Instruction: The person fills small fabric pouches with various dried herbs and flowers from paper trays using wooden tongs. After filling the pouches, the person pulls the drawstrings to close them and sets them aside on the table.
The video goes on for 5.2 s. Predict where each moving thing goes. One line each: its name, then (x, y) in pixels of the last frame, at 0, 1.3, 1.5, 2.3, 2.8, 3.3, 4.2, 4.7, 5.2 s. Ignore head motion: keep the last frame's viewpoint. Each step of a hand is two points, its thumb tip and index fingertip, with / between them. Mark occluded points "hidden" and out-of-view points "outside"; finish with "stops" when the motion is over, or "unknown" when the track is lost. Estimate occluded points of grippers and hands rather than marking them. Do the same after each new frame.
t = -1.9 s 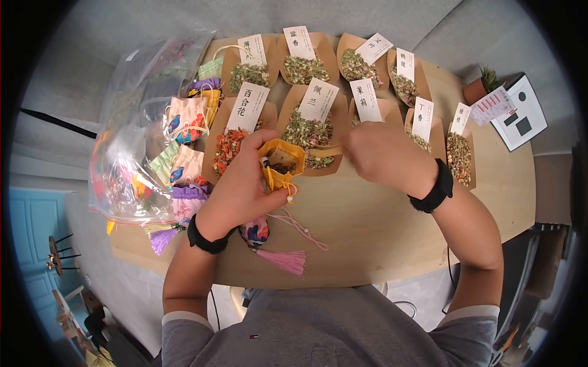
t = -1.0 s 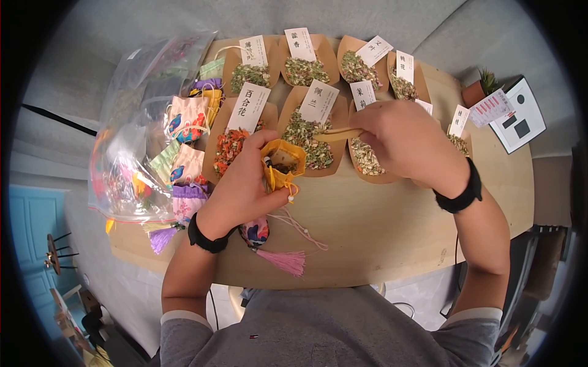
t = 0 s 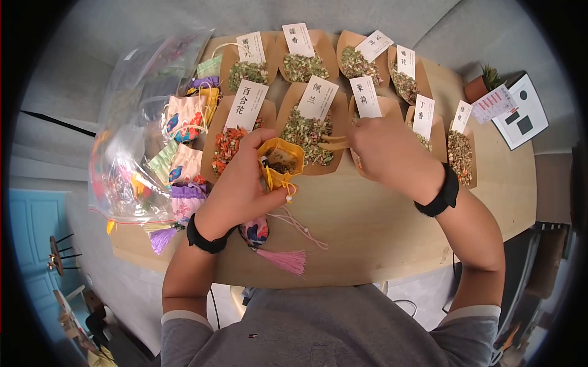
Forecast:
wooden tongs: (340, 143) (313, 149) (331, 122) (323, 146) (323, 146) (318, 142) (322, 150) (343, 121) (332, 148)
right hand: (363, 150)/(360, 146) (356, 147)/(350, 139) (362, 125)/(362, 124) (350, 145)/(347, 144) (353, 146)/(346, 143) (365, 138)/(353, 130) (351, 150)/(347, 150) (382, 122)/(363, 113) (363, 147)/(354, 137)

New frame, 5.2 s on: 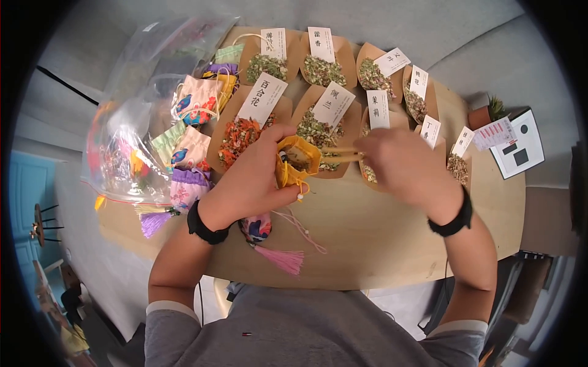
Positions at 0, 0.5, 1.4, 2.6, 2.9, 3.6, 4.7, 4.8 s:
wooden tongs: (346, 154) (346, 149) (362, 137) (339, 157) (337, 155) (341, 144) (328, 150) (329, 147)
right hand: (376, 157)/(369, 147) (372, 157)/(369, 151) (386, 147)/(376, 136) (363, 163)/(361, 159) (363, 164)/(356, 154) (380, 154)/(370, 140) (357, 153)/(352, 149) (358, 152)/(354, 150)

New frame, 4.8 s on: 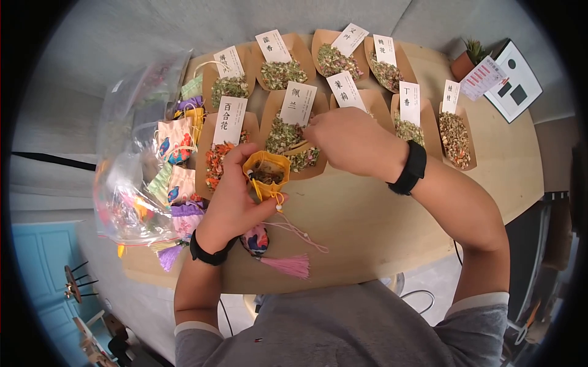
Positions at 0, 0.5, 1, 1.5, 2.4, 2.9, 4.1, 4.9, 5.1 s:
wooden tongs: (300, 148) (292, 138) (293, 134) (304, 151) (291, 157) (308, 151) (297, 144) (310, 157) (307, 161)
right hand: (329, 143)/(326, 142) (336, 132)/(324, 120) (321, 131)/(318, 128) (333, 149)/(330, 148) (335, 145)/(322, 136) (340, 150)/(339, 150) (333, 149)/(325, 137) (342, 158)/(342, 160) (333, 162)/(332, 163)

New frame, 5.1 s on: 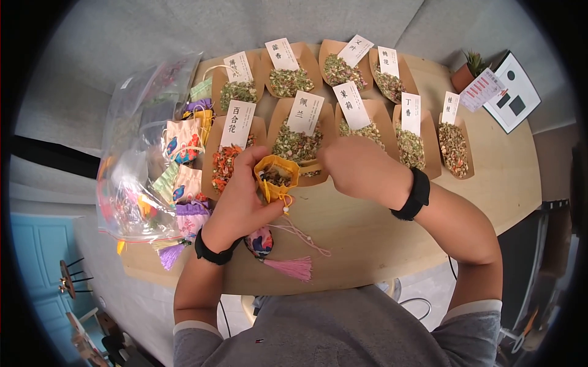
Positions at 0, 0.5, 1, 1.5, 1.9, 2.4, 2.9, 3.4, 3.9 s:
wooden tongs: (312, 166) (322, 142) (316, 144) (312, 169) (319, 150) (316, 141) (320, 141) (312, 164) (326, 135)
right hand: (338, 167)/(337, 168) (354, 144)/(345, 141) (346, 144)/(348, 140) (335, 168)/(335, 169) (351, 150)/(344, 146) (348, 145)/(345, 140) (348, 141)/(345, 139) (340, 163)/(337, 164) (362, 138)/(351, 131)

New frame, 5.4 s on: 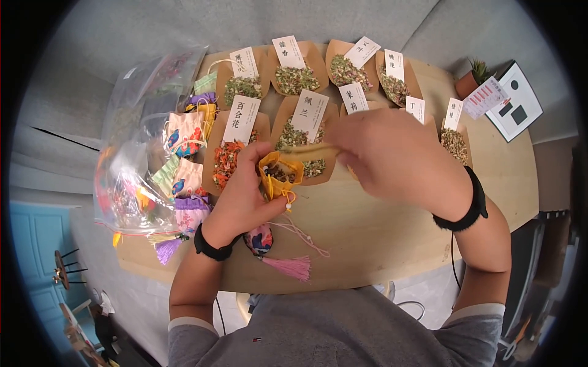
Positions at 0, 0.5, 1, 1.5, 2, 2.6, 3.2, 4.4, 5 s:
wooden tongs: (316, 152) (304, 150) (315, 161) (323, 144) (327, 138) (314, 167) (306, 159) (326, 144) (324, 154)
right hand: (361, 151)/(348, 148) (326, 144)/(325, 143) (344, 163)/(338, 161) (355, 145)/(347, 140) (358, 142)/(353, 134) (336, 168)/(330, 165) (343, 165)/(329, 149) (348, 146)/(338, 137) (318, 191)/(322, 167)

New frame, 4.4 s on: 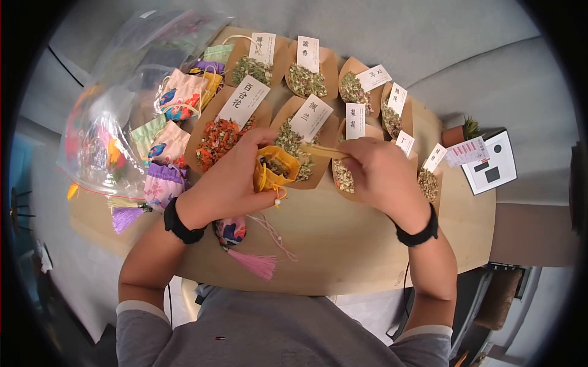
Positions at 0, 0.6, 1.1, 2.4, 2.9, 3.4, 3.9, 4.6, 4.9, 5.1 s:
yellow drawstring pouch: (276, 168) (281, 182) (320, 231) (333, 283) (293, 262) (284, 242) (278, 249) (278, 249) (278, 249) hidden
wooden tongs: (331, 152) (345, 163) (353, 203) (375, 243) (364, 226) (341, 233) (334, 238) (329, 242) (274, 238) (297, 232)
purple drawstring pouch: (164, 184) (164, 184) (164, 184) (164, 184) (164, 184) (164, 184) (164, 184) (172, 211) (239, 264) (273, 252)
left hand: (276, 195)/(272, 134) (287, 202)/(284, 134) (293, 243)/(297, 180) (300, 277)/(318, 238) (272, 247)/(294, 232) (253, 253)/(280, 233) (151, 189)/(164, 165) (152, 219)/(163, 206) (220, 304)/(238, 299) (246, 298)/(263, 294)
right hand: (350, 160)/(344, 150) (329, 195)/(338, 174) (325, 218)/(331, 197) (356, 267)/(361, 253) (342, 228)/(339, 224) (323, 248)/(322, 242) (324, 257)/(319, 249) (318, 260)/(312, 249) (278, 275)/(272, 243) (295, 264)/(299, 247)

